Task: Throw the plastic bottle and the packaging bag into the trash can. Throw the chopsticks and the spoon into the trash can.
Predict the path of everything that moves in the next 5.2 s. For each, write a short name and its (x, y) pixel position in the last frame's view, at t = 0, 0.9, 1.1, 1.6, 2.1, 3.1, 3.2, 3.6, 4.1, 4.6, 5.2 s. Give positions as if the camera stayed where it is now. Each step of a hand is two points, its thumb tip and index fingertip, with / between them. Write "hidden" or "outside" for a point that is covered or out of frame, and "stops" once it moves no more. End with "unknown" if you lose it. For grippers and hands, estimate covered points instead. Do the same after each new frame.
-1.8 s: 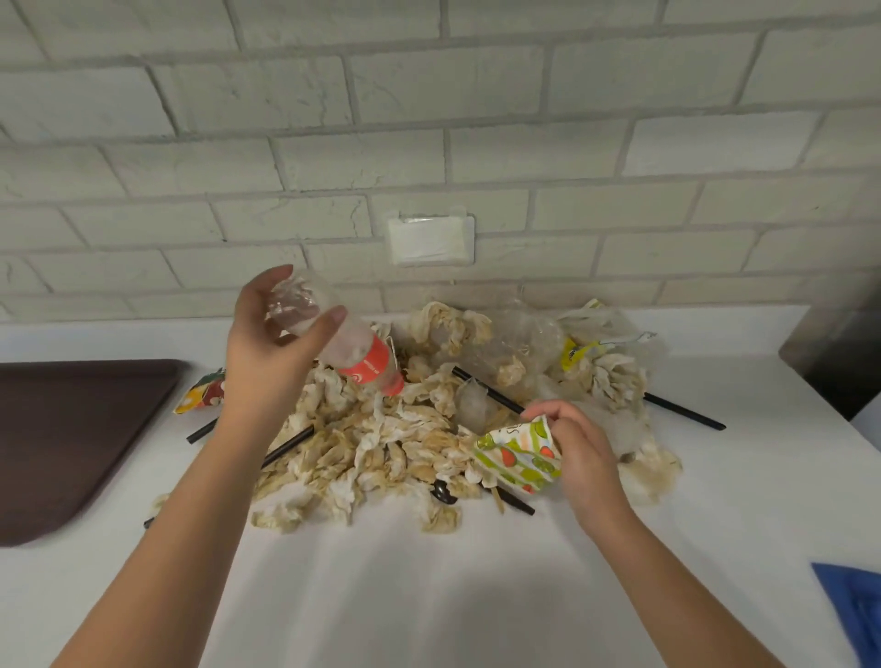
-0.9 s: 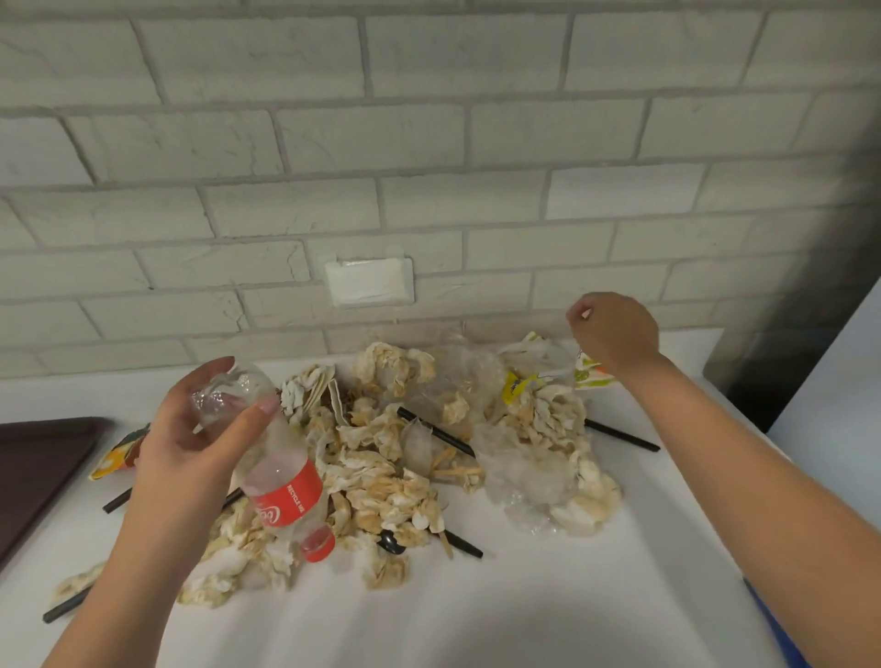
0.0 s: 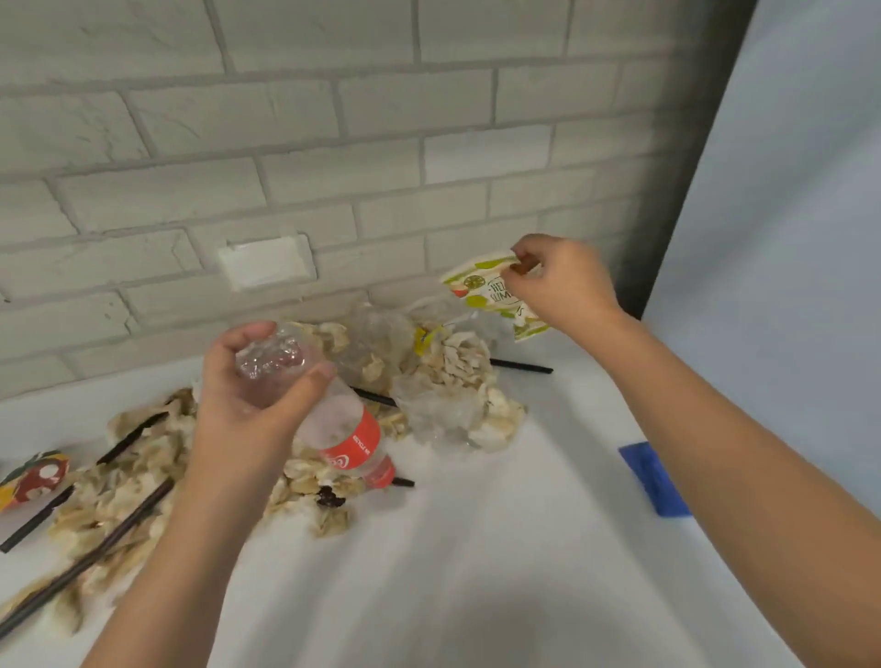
clear plastic bottle with red label: (324, 410) outside outside outside outside hidden hidden hidden hidden hidden hidden
green and white packaging bag: (496, 292) outside outside outside outside hidden hidden hidden hidden hidden hidden
pair of black chopsticks: (90, 558) (90, 558) (90, 558) (90, 558) (90, 558) (90, 558) (90, 558) (90, 558) (116, 489) (80, 482) (63, 430)
black chopstick: (376, 398) (376, 398) (376, 398) (376, 398) (376, 398) (376, 398) (376, 398) (376, 398) (368, 389) (396, 417) (436, 489)
left hand: (327, 367)/(287, 324) outside outside outside outside outside outside (104, 576)/(117, 548) (115, 513)/(111, 515) (134, 448)/(121, 459) (129, 404)/(113, 419)
right hand: (506, 271)/(508, 264) outside outside outside outside outside (496, 656)/outside (370, 483)/(363, 479) (384, 400)/(378, 390) (351, 409)/(348, 399) (395, 497)/(388, 506)

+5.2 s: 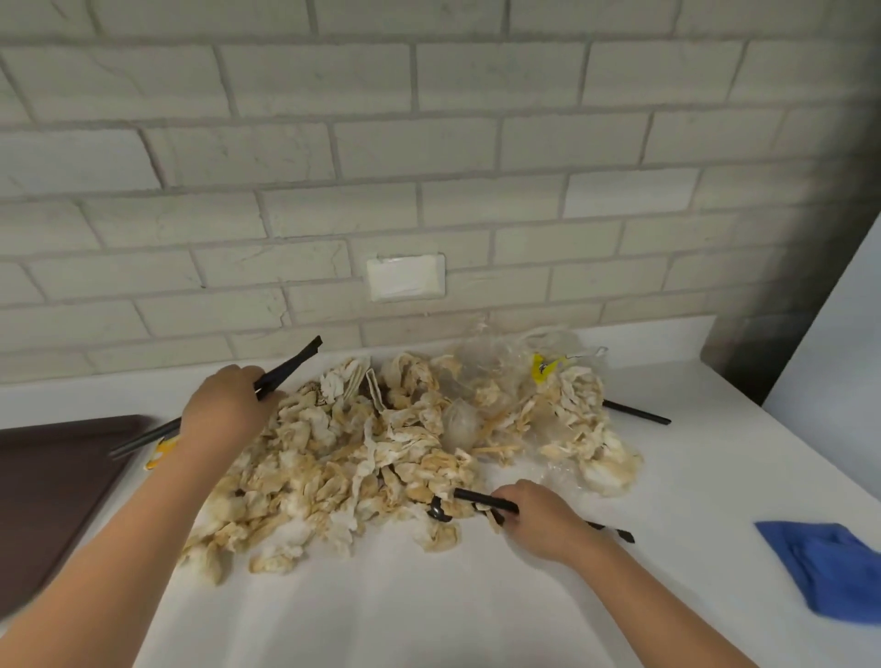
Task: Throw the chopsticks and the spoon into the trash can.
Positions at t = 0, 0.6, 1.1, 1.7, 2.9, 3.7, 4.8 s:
pair of black chopsticks: (227, 402) (347, 425) (425, 394) (407, 454) (480, 501) (468, 577) (334, 538)
black chopstick: (541, 514) (570, 484) (690, 414) (650, 438) (677, 503) (545, 451) (479, 483)
black chopstick: (636, 412) (636, 412) (636, 412) (640, 432) (680, 498) (566, 459) (488, 492)
black plastic fork: (443, 511) (443, 511) (443, 511) (443, 511) (443, 511) (525, 573) (340, 593)
left hand: (276, 387)/(262, 399) (394, 405)/(381, 422) (428, 405)/(430, 411) (423, 460)/(414, 484) (472, 497)/(474, 536) (515, 569)/(508, 554) (340, 543)/(357, 546)
right hand: (499, 514)/(491, 522) (524, 487)/(514, 485) (650, 393)/(645, 400) (640, 449)/(646, 448) (653, 487)/(648, 513) (544, 486)/(550, 495) (430, 473)/(442, 469)

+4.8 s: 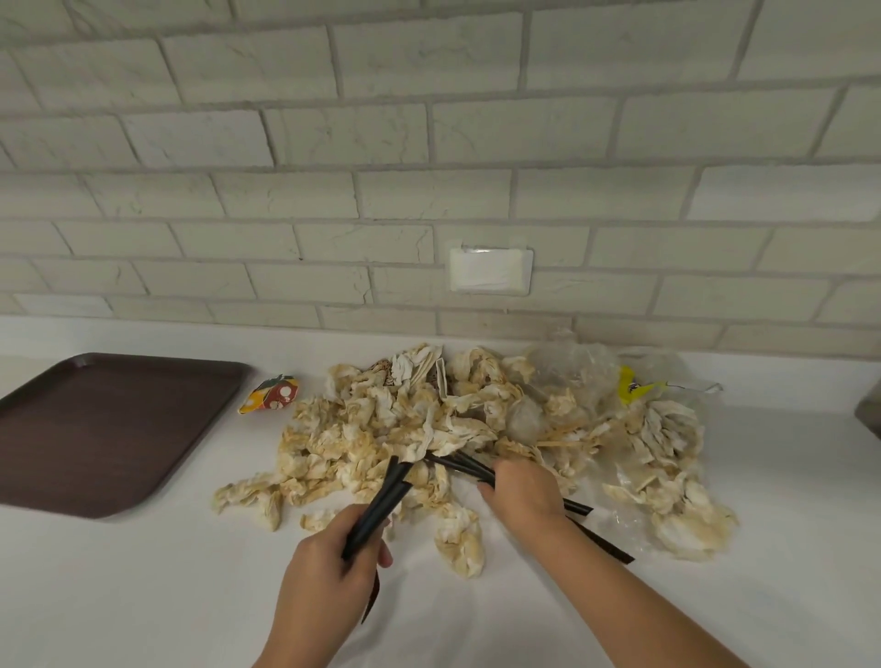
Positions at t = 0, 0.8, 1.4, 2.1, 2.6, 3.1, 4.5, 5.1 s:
pair of black chopsticks: (369, 521) (340, 479) (416, 501) (373, 521) (307, 553) (395, 507) (484, 403) (432, 377)
black chopstick: (530, 499) (607, 446) (653, 467) (531, 421) (624, 408) (660, 391) (689, 468) (863, 598)
black chopstick: (540, 510) (622, 517) (653, 538) (547, 442) (633, 422) (668, 405) (700, 533) (813, 661)
black plastic fork: (369, 572) (343, 520) hidden hidden hidden hidden hidden (449, 393)
black plastic spoon: (461, 466) (527, 469) (634, 494) (536, 440) (611, 404) (652, 407) (669, 459) (818, 590)
white plastic spoon: hidden hidden hidden hidden hidden hidden (509, 401) (470, 364)
crumpled translucent plastic bag: (523, 417) (523, 417) (523, 417) (504, 424) (562, 407) (595, 414) (553, 441) (553, 441)
clump of crumpled stained tissues: (447, 503) (447, 503) (447, 503) (446, 587) stops
left hand: (374, 527)/(387, 535) (375, 460)/(364, 491) (446, 483)/(452, 474) (451, 520)/(432, 448) (365, 537)/(377, 514) (439, 494)/(444, 464) (507, 408)/(489, 405) (464, 333)/(479, 346)
right hand: (480, 476)/(494, 474) (562, 458)/(564, 454) (604, 459)/(621, 502) (520, 441)/(524, 413) (590, 404)/(600, 408) (632, 408)/(646, 428) (633, 455)/(653, 439) (790, 529)/(752, 506)

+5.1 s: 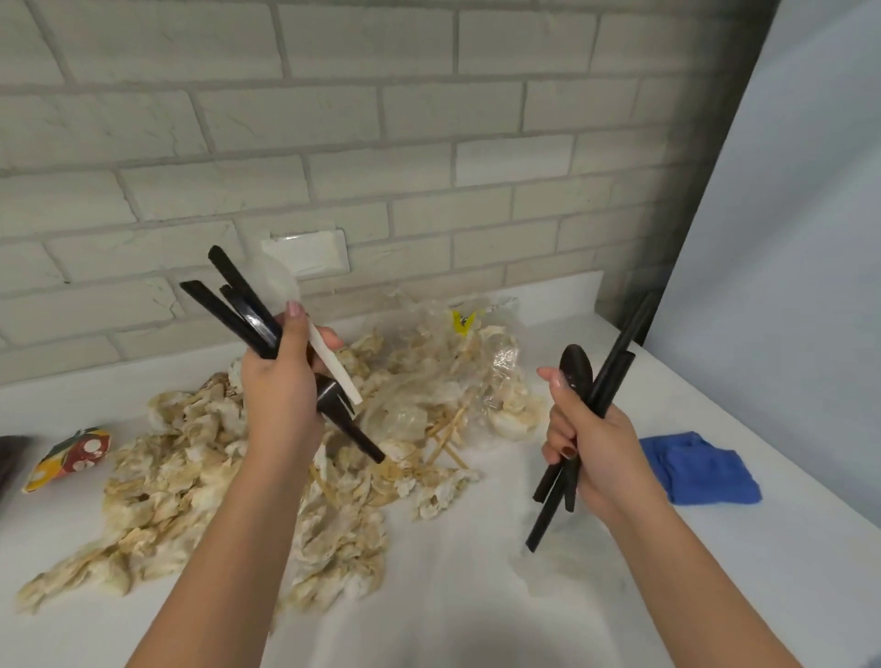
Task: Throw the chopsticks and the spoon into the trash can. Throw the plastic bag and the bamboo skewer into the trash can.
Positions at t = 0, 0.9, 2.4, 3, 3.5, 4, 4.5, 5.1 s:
pair of black chopsticks: (275, 351) outside hidden hidden hidden hidden hidden hidden
black chopstick: (595, 399) outside hidden hidden hidden hidden hidden hidden
black chopstick: (581, 449) outside hidden hidden hidden hidden hidden hidden
black plastic fork: (296, 361) outside hidden hidden hidden hidden hidden hidden
black plastic spoon: (575, 406) outside hidden hidden hidden hidden hidden hidden
white plastic spoon: (310, 331) outside hidden hidden hidden hidden hidden hidden
crumpled translucent plastic bag: (402, 399) (402, 399) (402, 399) (402, 399) (402, 399) (402, 399) (406, 447) (403, 446)
clump of crumpled stained tissues: (341, 551) (341, 551) (341, 551) (341, 551) (341, 551) (341, 551) (438, 544) (390, 557)
left hand: (295, 303)/(313, 313) outside outside outside (365, 553)/(377, 541) (429, 475)/(428, 456) (439, 508)/(449, 489) (357, 438)/(366, 442)
right hand: (554, 375)/(535, 372) outside outside outside (491, 465)/(470, 459) (462, 398)/(455, 396) (434, 423)/(430, 427) (424, 437)/(421, 435)

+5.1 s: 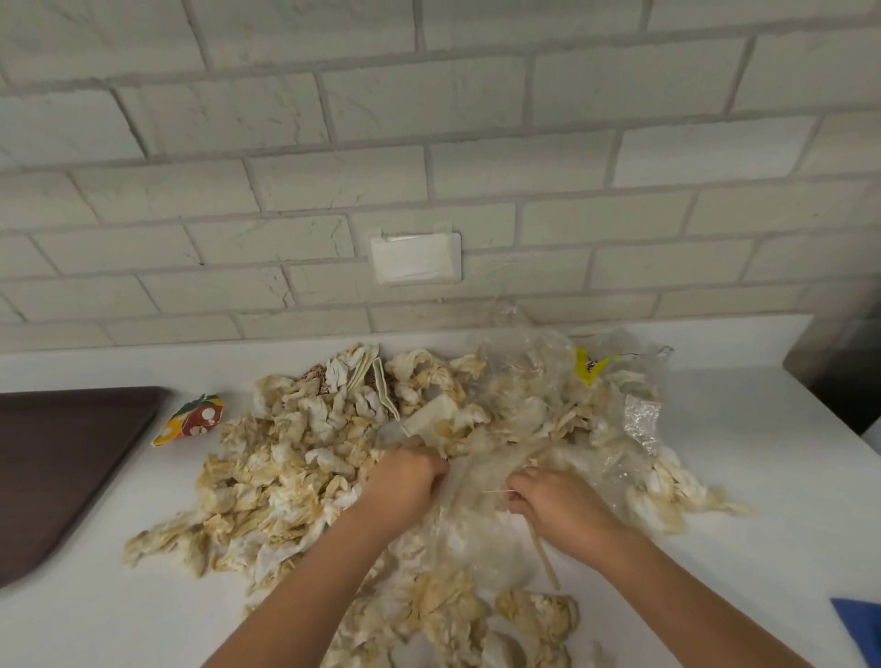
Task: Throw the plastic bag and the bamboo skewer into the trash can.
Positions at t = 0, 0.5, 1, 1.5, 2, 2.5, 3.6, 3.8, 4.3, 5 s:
bunch of bamboo skewers: hidden hidden (433, 400) (391, 481) (385, 510) (253, 533) (307, 596) (305, 601) (331, 594) hidden
bunch of bamboo skewers: (540, 548) (540, 548) (573, 435) (551, 464) (573, 537) (582, 543) (458, 497) (480, 451) (582, 426) (627, 457)
crumpled translucent plastic bag: (479, 510) (492, 446) (502, 436) (532, 530) stops
clump of crumpled stained tissues: (454, 617) (454, 617) (454, 617) (454, 617) (454, 617) (454, 617) (454, 617) (454, 617) (454, 617) (446, 640)
left hand: (431, 474)/(440, 480) (450, 510)/(442, 492) (427, 416)/(428, 420) (399, 490)/(363, 509) (383, 526)/(373, 540) (206, 574)/(229, 565) (326, 592)/(296, 646) (323, 592)/(303, 655) (339, 591)/(355, 620) (431, 565)/(386, 514)
right hand: (508, 494)/(504, 487) (536, 431)/(524, 402) (591, 450)/(577, 459) (524, 476)/(561, 489) (524, 530)/(537, 532) (582, 548)/(584, 565) (456, 501)/(460, 498) (477, 468)/(484, 494) (561, 382)/(537, 377) (596, 476)/(594, 466)

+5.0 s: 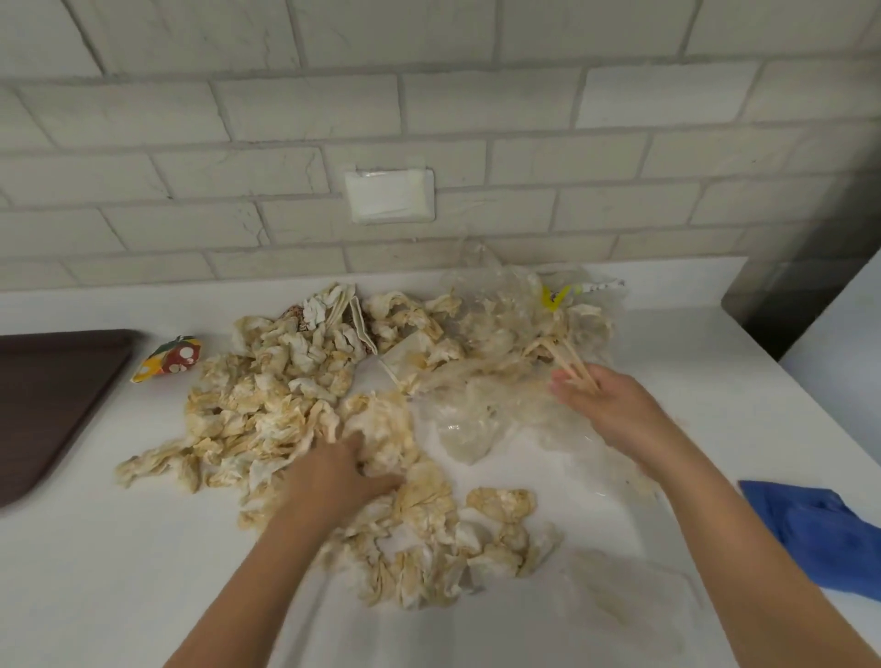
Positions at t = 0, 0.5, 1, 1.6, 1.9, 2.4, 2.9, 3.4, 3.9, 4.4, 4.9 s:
bunch of bamboo skewers: hidden hidden (302, 401) (300, 407) (296, 409) (302, 409) (301, 394) (383, 375) (389, 418) (379, 314) (290, 373)
bunch of bamboo skewers: (575, 366) (487, 405) (574, 264) (453, 381) (391, 442) (451, 382) (509, 323) (606, 361) (620, 560) (676, 526) (664, 530)
clear plastic bag with yellow print: (523, 306) (523, 306) (499, 294) (384, 346) (398, 397) (451, 385) (427, 355) (452, 370) (492, 367) (429, 340) (346, 457)
small clear plastic bag: (626, 599) (626, 599) (626, 599) (626, 599) (626, 599) (626, 599) (626, 599) (626, 599) (611, 577) (638, 569) (622, 548)
clump of crumpled stained tissues: (420, 523) (441, 541) stops
left hand: (406, 465)/(364, 430) (403, 510)/(390, 456) (315, 414)/(298, 384) (321, 417)/(307, 399) (314, 431)/(306, 393) (325, 417)/(312, 390) (317, 401)/(305, 383) (429, 397)/(378, 322) (504, 401)/(449, 368) (415, 324)/(382, 351) (361, 367)/(340, 394)
right hand: (548, 378)/(548, 374) (481, 411)/(490, 404) (527, 282)/(552, 272) (403, 387)/(382, 347) (418, 445)/(390, 405) (476, 416)/(470, 371) (468, 348)/(483, 315) (560, 383)/(568, 375) (567, 601)/(598, 548) (622, 545)/(686, 580) (643, 537)/(672, 521)

